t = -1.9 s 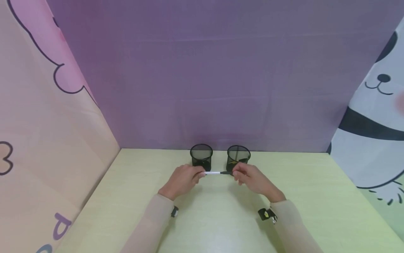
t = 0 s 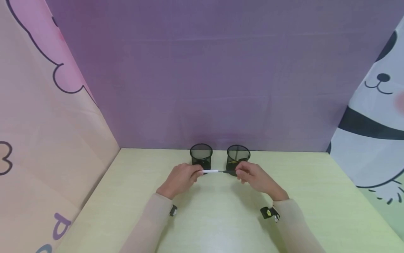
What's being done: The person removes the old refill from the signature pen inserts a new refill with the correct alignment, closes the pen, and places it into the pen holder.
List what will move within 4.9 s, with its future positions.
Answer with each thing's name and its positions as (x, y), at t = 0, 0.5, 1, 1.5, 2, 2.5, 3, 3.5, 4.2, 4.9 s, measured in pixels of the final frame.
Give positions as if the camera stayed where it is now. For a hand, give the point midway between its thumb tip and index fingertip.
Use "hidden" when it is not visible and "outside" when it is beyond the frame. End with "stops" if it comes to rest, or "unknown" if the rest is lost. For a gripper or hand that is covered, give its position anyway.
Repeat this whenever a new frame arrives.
white pen barrel: (206, 171) (205, 170) (204, 170) (203, 169) (203, 169) (202, 170) (202, 175) (201, 186) stops
black pen grip section: (232, 171) (232, 171) (234, 170) (235, 169) stops
left hand: (204, 174) (203, 173) (202, 172) (201, 172) (200, 171) (200, 172) (200, 176) (198, 185) stops

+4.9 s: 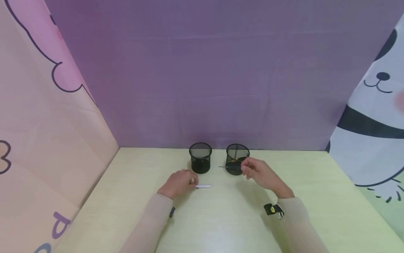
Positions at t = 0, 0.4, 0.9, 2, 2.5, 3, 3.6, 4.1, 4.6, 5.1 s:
black pen grip section: (237, 167) (236, 166) (234, 168) (229, 171) (229, 172) (230, 171) (231, 170) (233, 169) stops
thin pen refill: (225, 167) (225, 167) (223, 169) (219, 172) (218, 172) (218, 172) (217, 171) (214, 169) stops
left hand: (198, 186) (201, 180) (206, 172) (209, 173) (209, 173) (208, 173) (205, 172) (203, 170) stops
right hand: (242, 169) (242, 169) (240, 170) (235, 173) (234, 173) (236, 173) (237, 172) (238, 171) stops

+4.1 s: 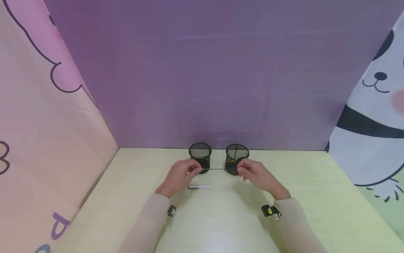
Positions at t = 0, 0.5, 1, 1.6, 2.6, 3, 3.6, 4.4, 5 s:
thin pen refill: (213, 169) (212, 169) (211, 168) (209, 169) (202, 179) (200, 181) stops
left hand: (202, 170) (201, 170) (199, 169) (198, 170) (192, 176) (189, 180) (189, 181) (194, 162) (204, 153)

